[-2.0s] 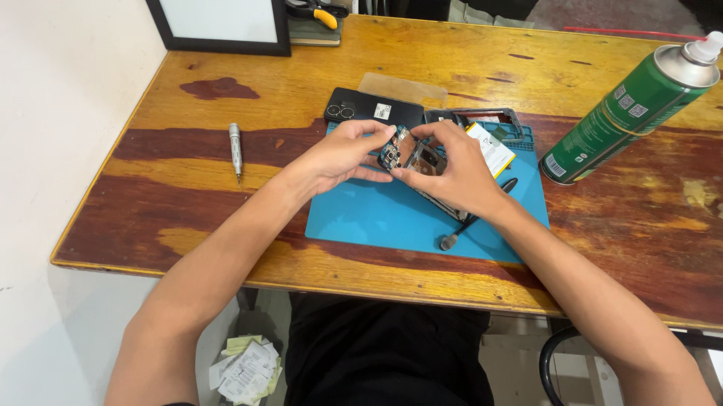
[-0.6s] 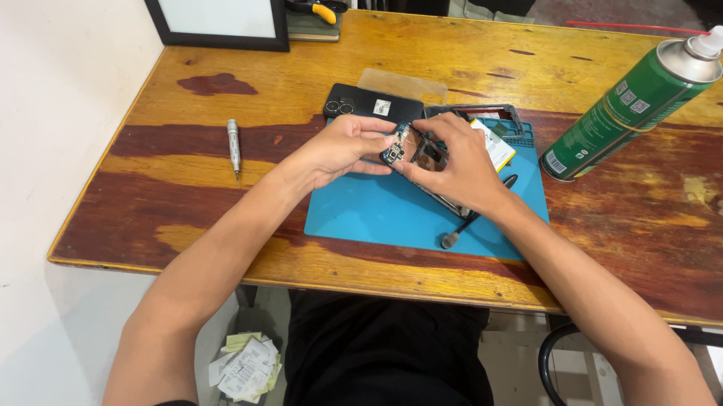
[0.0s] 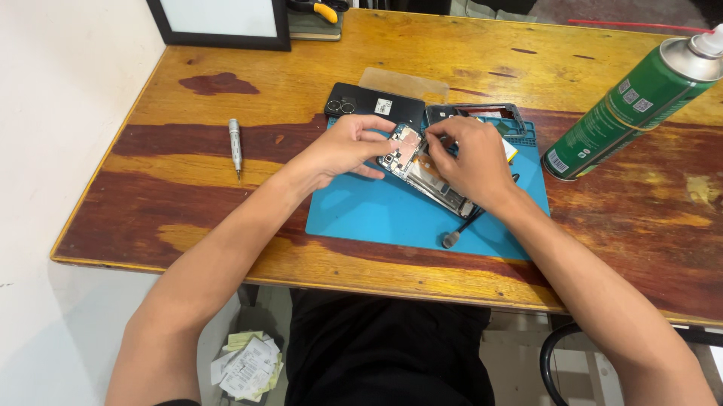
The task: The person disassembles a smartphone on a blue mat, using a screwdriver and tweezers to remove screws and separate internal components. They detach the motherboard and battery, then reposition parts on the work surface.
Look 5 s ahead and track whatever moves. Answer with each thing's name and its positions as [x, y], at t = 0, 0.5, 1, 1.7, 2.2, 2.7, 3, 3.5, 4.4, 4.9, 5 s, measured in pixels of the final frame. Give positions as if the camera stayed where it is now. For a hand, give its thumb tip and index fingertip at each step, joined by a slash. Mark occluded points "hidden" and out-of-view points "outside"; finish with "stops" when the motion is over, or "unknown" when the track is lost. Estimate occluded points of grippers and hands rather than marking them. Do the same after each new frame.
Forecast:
opened phone chassis with motherboard: [429, 170] [429, 171] [430, 172] [434, 169] [432, 167] [430, 162] [433, 164] [441, 165] [432, 162] [435, 152] [434, 151]
left hand: [394, 146]/[397, 133] [397, 146]/[397, 133] [398, 152]/[403, 146] [394, 145]/[401, 137] [394, 132]/[405, 136] [393, 130]/[402, 133] [395, 137]/[404, 140] [403, 144]/[416, 131] [396, 140]/[404, 139] [396, 136]/[404, 138] [395, 130]/[402, 135]
right hand: [429, 139]/[429, 131] [426, 132]/[432, 131] [429, 127]/[437, 126] [436, 121]/[441, 121] [429, 129]/[433, 118] [410, 174]/[420, 114] [406, 174]/[410, 110] [405, 169]/[422, 114] [406, 185]/[411, 140] [416, 179]/[413, 139] [416, 179]/[413, 140]

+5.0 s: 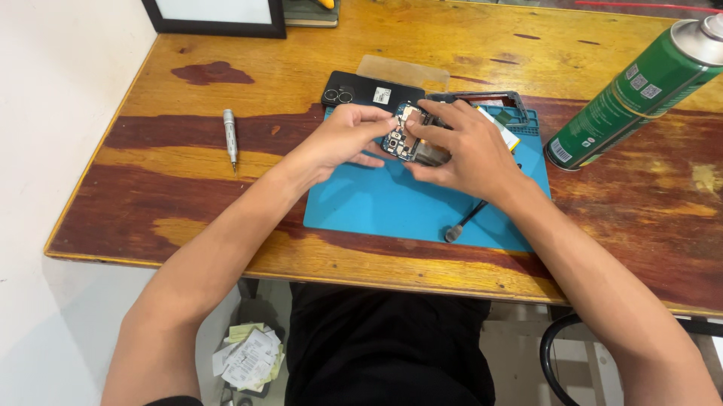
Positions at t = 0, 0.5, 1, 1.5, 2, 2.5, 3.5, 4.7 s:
opened phone chassis with motherboard: [435, 141] [437, 140] [440, 143] [479, 129] [482, 139] [473, 148] [442, 138] [449, 140]
left hand: [394, 120]/[401, 125] [392, 112]/[393, 121] [392, 108]/[400, 117] [385, 89]/[393, 105] [384, 90]/[394, 106] [392, 91]/[406, 101] [396, 108]/[403, 125] [402, 131]/[408, 118]
right hand: [416, 170]/[413, 130] [413, 168]/[411, 120] [414, 168]/[405, 121] [506, 81]/[443, 83] [510, 88]/[436, 104] [493, 96]/[418, 105] [416, 161]/[407, 113] [415, 158]/[412, 117]

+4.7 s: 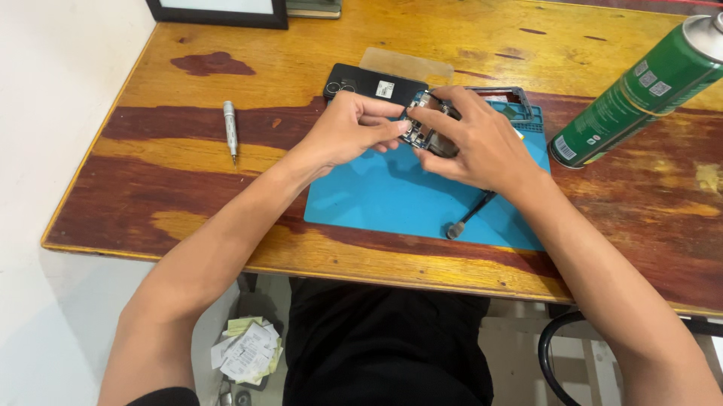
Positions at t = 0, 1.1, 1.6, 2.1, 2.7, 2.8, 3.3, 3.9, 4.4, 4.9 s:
opened phone chassis with motherboard: [452, 135] [446, 132] [448, 131] [447, 134] [431, 166] [430, 165] [428, 168] [428, 168] [422, 160] [422, 156]
left hand: [404, 126]/[410, 113] [405, 126]/[407, 105] [399, 117]/[409, 112] [401, 114]/[404, 108] [397, 106]/[394, 101] [395, 106]/[392, 104] [393, 104]/[389, 107] [387, 107]/[385, 109] [392, 195]/[389, 136] [395, 181]/[393, 131]
right hand: [417, 154]/[414, 112] [415, 149]/[430, 95] [417, 143]/[440, 88] [415, 145]/[444, 82] [411, 197]/[402, 115] [409, 196]/[402, 120] [364, 296]/[402, 326] [365, 347]/[383, 339] [408, 187]/[411, 136] [413, 190]/[415, 138]

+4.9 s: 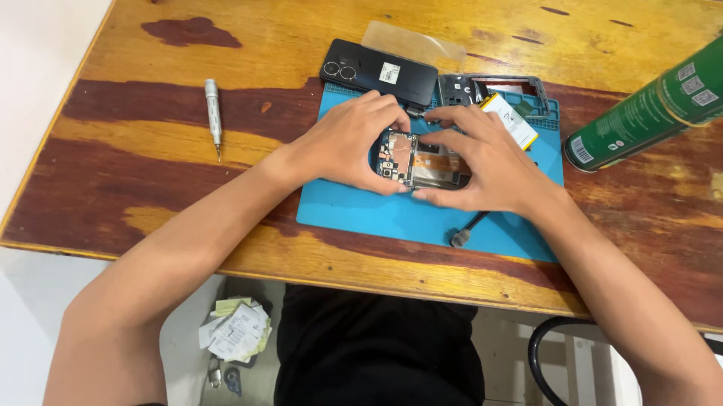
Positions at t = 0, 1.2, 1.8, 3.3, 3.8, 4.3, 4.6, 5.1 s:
opened phone chassis with motherboard: [432, 162] [455, 159] [456, 161] [455, 159] [455, 161] [454, 156] stops
left hand: [400, 189]/[401, 132] [404, 188]/[437, 103] [396, 188]/[437, 109] [397, 184]/[433, 126] [397, 182]/[432, 127] [397, 181]/[429, 122] [402, 181]/[424, 111] [418, 148]/[416, 134]
right hand: [420, 201]/[425, 141] [432, 144]/[445, 136] [436, 143]/[438, 141] [428, 144]/[447, 136] [427, 143]/[448, 134] [420, 184]/[438, 126] [419, 186]/[437, 128] [418, 188]/[431, 126]

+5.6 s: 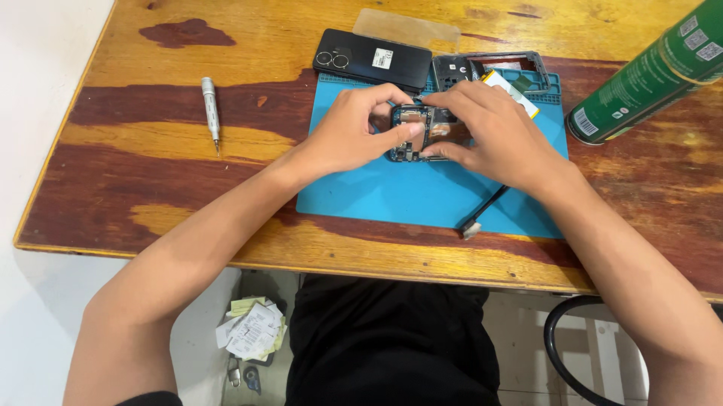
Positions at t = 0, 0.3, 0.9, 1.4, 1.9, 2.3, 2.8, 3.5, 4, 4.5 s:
opened phone chassis with motherboard: [447, 132] [447, 133] [445, 132] [441, 136] [443, 130] [443, 127] [442, 126] [438, 126] [434, 126] [424, 146]
left hand: [415, 128]/[414, 113] [415, 130]/[414, 116] [412, 127]/[413, 110] [405, 125]/[410, 116] [408, 122]/[409, 112] [410, 119]/[409, 110] [412, 122]/[408, 109] [406, 123]/[407, 107] [402, 158]/[405, 96] [376, 184]/[391, 118]
right hand: [431, 156]/[427, 101] [443, 156]/[442, 121] [430, 152]/[433, 139] [425, 149]/[430, 129] [428, 145]/[430, 130] [427, 147]/[429, 132] [424, 147]/[428, 129] [430, 142]/[419, 126] [438, 159]/[418, 128] [431, 178]/[407, 145]

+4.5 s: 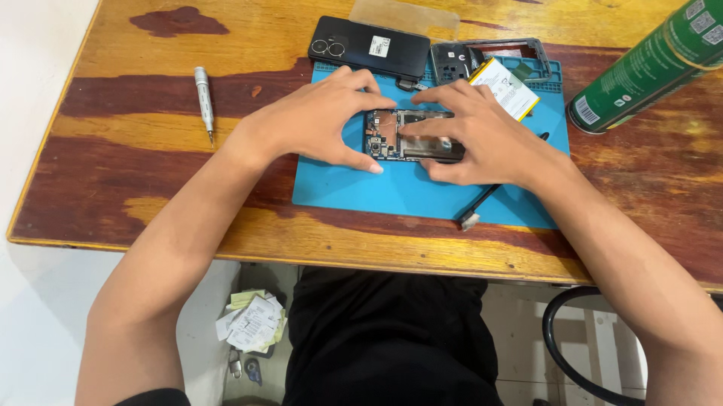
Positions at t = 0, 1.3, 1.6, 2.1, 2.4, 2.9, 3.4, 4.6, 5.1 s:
left hand: [373, 176]/[388, 108] [379, 171]/[387, 138] [382, 170]/[390, 137] [384, 168]/[384, 139] [386, 179]/[383, 137] [379, 176]/[384, 134] [376, 180]/[384, 138] [368, 170]/[371, 106] [371, 168]/[374, 101]
right hand: [430, 169]/[405, 136] [422, 174]/[406, 159] [417, 171]/[405, 154] [416, 171]/[402, 152] [414, 174]/[400, 154] [413, 173]/[404, 155] [415, 172]/[405, 157] [409, 178]/[401, 149] [411, 174]/[401, 148]

